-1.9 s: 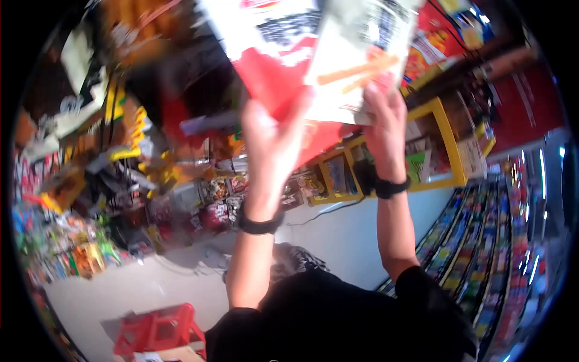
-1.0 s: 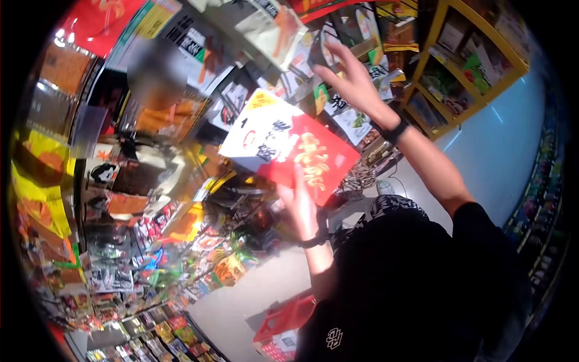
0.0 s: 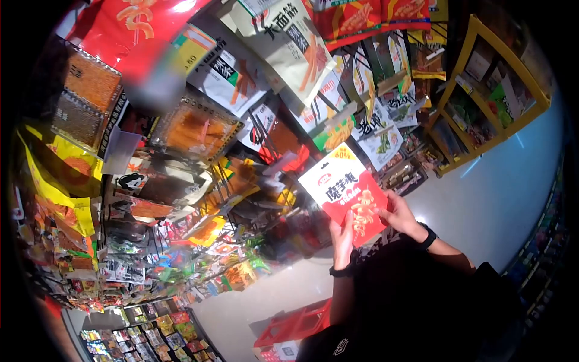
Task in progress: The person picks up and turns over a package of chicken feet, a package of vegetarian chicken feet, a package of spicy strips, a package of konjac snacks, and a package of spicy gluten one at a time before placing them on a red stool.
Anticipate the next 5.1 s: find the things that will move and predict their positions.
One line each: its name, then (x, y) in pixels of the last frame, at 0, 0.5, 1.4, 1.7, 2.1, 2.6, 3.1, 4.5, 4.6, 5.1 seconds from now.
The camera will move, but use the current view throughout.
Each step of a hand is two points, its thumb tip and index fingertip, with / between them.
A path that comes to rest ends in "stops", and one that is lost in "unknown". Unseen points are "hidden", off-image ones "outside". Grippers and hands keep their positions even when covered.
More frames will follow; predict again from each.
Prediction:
red-white konjac snack bag (60% label): (348, 195) (353, 195) (355, 196) (364, 181) (389, 146) (437, 123) (450, 101) hidden hidden hidden
left hand: (349, 210)/(345, 202) (353, 211)/(353, 203) (360, 236)/(361, 232) (362, 224)/(364, 227) (385, 206)/(386, 202) (425, 195)/(424, 178) (444, 170)/(442, 157) (481, 13)/outside outside unknown
right hand: (376, 207)/(379, 200) (381, 207)/(385, 202) (384, 224)/(384, 205) (396, 224)/(397, 201) (426, 203)/(428, 190) (461, 180)/(460, 169) (476, 146)/(472, 139) unknown

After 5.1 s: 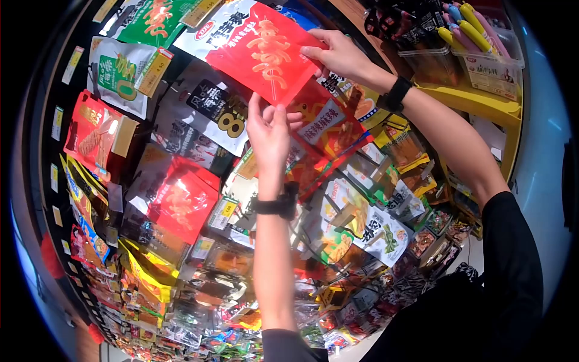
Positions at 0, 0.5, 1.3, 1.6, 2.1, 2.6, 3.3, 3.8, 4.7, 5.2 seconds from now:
red-white konjac snack bag (60% label): (253, 47) (257, 48) (258, 74) (258, 74) hidden hidden hidden hidden hidden hidden
left hand: (282, 101)/(267, 88) (280, 94)/(267, 81) (363, 212)/(352, 191) (402, 325)/(400, 324) (415, 355)/(416, 355) outside outside outside outside outside
right hand: (303, 49)/(300, 45) (302, 44)/(298, 46) (312, 64)/(310, 43) (404, 224)/(404, 223) (406, 299)/(407, 300) (390, 342)/(392, 342) outside outside outside outside

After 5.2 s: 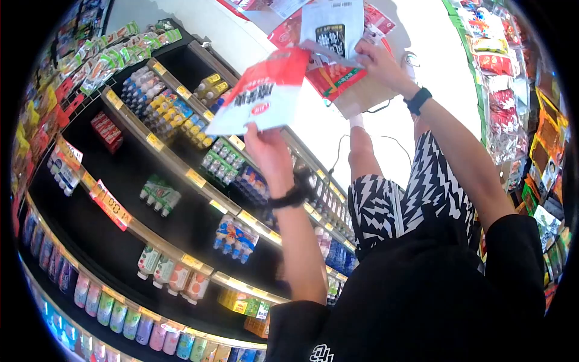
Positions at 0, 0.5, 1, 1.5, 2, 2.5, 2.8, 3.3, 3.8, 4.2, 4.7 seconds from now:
large red-white konjac snack bag (50% label): (261, 93) (290, 156) (296, 178) (293, 262) (349, 264) (462, 273) (493, 289) (498, 288) (518, 287) (525, 285) (535, 306)
white kelp snack packet with black label: (332, 32) (302, 41) (306, 34) stops
left hand: (251, 121)/(252, 106) (282, 185)/(279, 171) (295, 202)/(294, 191) (279, 274)/(290, 268) (273, 250)/(294, 242) (438, 286)/(445, 276) (475, 298)/(479, 288) (495, 300)/(495, 293) (508, 290)/(511, 286) (519, 286)/(520, 284) (524, 309)/(526, 308)
right hand: (360, 56)/(358, 52) (338, 36)/(334, 29) (348, 19)/(355, 10) (325, 222)/(295, 186) (393, 286)/(391, 278) (434, 306)/(437, 307) (455, 320)/(468, 320) (471, 306)/(476, 301) (498, 302)/(499, 297) (510, 296)/(510, 294) (519, 314)/(521, 311)

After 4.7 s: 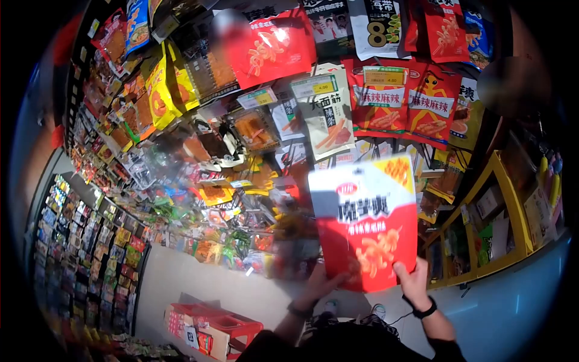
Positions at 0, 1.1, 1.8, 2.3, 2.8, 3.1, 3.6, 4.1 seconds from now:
large red-white konjac snack bag (50% label): (366, 224) (252, 60) (246, 52) (268, 48) hidden hidden hidden hidden
left hand: (350, 270)/(351, 266) (241, 98)/(250, 93) (230, 73)/(240, 68) (248, 57)/(248, 50) (281, 318)/(281, 318) outside outside outside
right hand: (395, 264)/(393, 259) (294, 72)/(293, 70) (286, 47)/(285, 49) (307, 37)/(316, 35) (285, 257)/(285, 257) (271, 313)/(268, 314) (241, 305)/(238, 305) (205, 324)/(206, 323)

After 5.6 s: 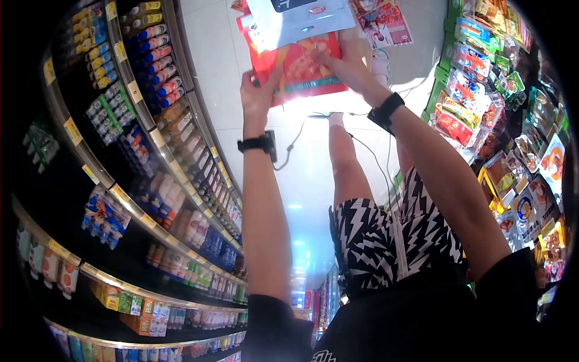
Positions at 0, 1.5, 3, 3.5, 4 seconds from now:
bunch of red mala spicy strip packets: (297, 62) (359, 185) (401, 321) (425, 312) (439, 328)
left hand: (282, 66)/(265, 70) (348, 216)/(347, 197) (393, 325)/(398, 318) (415, 314)/(422, 307) (432, 327)/(438, 321)
right hand: (317, 48)/(324, 35) (382, 212)/(380, 198) (384, 325)/(391, 319) (409, 317)/(417, 311) (426, 331)/(430, 329)

